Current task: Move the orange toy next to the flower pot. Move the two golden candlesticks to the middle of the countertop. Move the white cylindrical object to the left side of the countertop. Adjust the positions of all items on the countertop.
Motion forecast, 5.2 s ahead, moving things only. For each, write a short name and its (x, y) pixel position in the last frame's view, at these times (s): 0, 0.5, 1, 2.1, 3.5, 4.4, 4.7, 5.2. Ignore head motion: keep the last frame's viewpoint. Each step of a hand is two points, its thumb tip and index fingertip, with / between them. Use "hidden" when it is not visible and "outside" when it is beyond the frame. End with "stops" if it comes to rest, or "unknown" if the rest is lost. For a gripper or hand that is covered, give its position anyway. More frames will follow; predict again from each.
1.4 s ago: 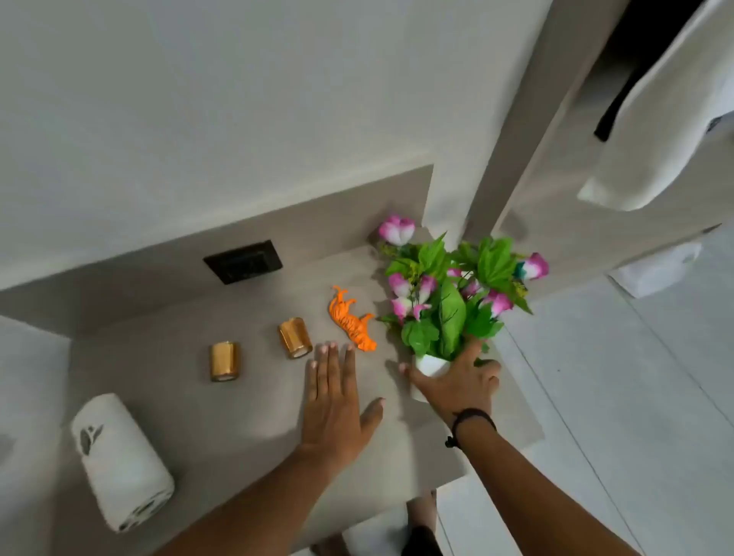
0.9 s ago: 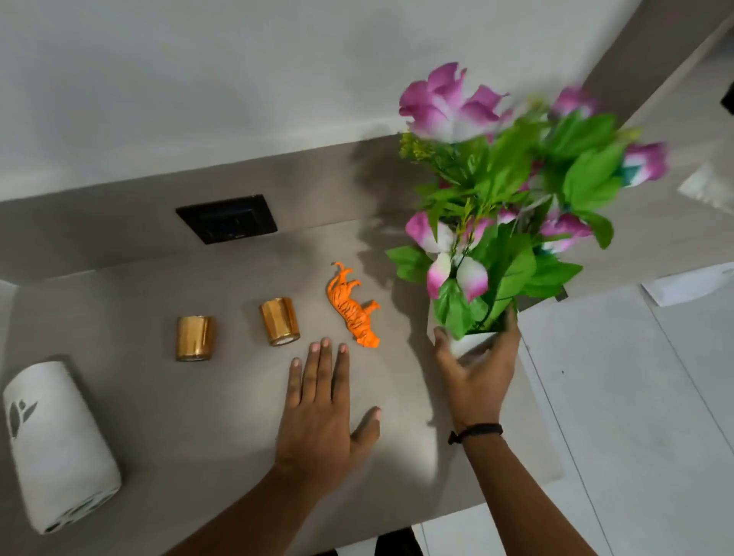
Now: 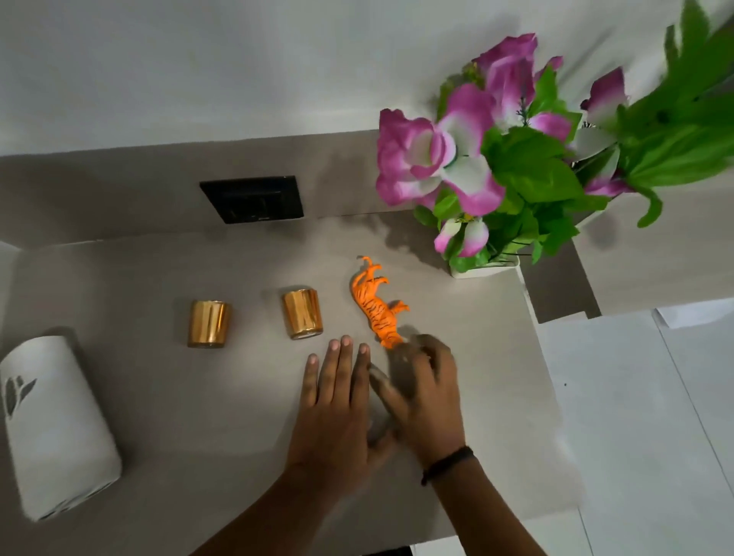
orange toy tiger: (376, 305) (396, 269) (397, 253) stops
golden candle holder: (303, 313) (303, 313) (303, 313) (309, 245) (287, 240) (287, 240) (287, 240) (304, 239)
golden candle holder: (209, 323) (209, 323) (209, 323) (220, 260) (208, 255) (208, 255) (208, 255) (225, 249)
white cylindrical air freshener: (57, 428) (57, 428) (57, 428) (57, 428) outside outside stops
left hand: (392, 420)/(358, 349) (395, 415)/(356, 348) (388, 413)/(352, 351) (244, 270)/(210, 250) (68, 290)/outside (118, 299)/(27, 321) (231, 298)/(166, 282) (245, 265)/(203, 255)
right hand: (377, 369)/(399, 339) (397, 305)/(404, 292) (410, 305)/(423, 310) (296, 265)/(317, 233) (258, 404)/(265, 342) (269, 414)/(278, 350) (279, 336)/(330, 291) (290, 253)/(326, 243)

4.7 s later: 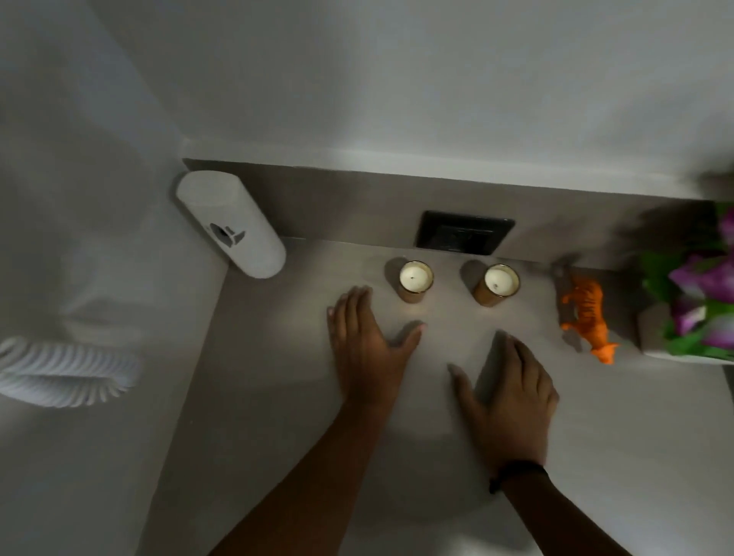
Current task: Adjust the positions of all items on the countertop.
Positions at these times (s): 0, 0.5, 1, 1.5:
orange toy tiger: (589, 316) (589, 316) (589, 316) (577, 304)
left hand: (417, 320)/(361, 291) (426, 290)/(388, 271) (495, 379)/(459, 318) (496, 383)/(478, 323)
right hand: (457, 369)/(508, 336) (474, 290)/(504, 286) (553, 379)/(585, 380) (584, 329)/(600, 334)

